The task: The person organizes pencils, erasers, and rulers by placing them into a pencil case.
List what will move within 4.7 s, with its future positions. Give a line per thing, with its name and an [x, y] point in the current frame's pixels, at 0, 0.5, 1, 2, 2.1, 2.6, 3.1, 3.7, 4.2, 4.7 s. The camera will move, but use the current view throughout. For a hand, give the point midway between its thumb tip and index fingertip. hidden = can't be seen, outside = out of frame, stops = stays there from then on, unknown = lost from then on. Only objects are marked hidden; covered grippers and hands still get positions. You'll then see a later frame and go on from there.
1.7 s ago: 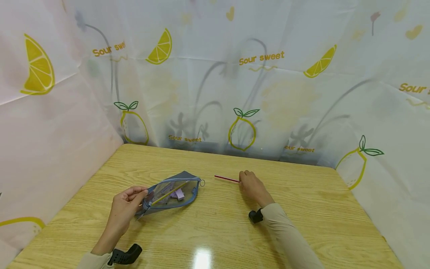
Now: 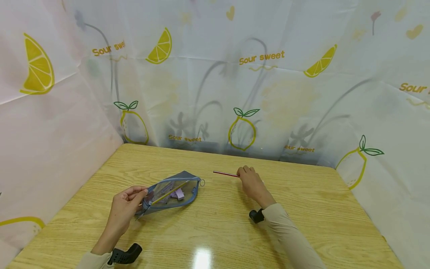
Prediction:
red pencil: [228, 174] [227, 171] [228, 169] [229, 169] [228, 169] [224, 171] [220, 175] [214, 180] [208, 183] [202, 185]
right hand: [236, 179] [235, 176] [234, 175] [233, 176] [233, 176] [230, 177] [226, 179] [217, 184] [209, 186] [202, 187]

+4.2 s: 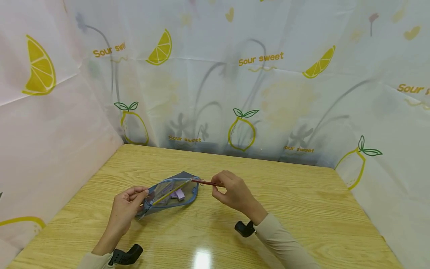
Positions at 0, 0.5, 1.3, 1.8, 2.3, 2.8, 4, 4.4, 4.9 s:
red pencil: [208, 183] [202, 185] [188, 190] [182, 195] [173, 200] [165, 200] [163, 199] stops
right hand: [209, 186] [202, 187] [190, 191] [183, 195] [179, 195] [175, 194] [167, 194] [164, 195] [162, 193]

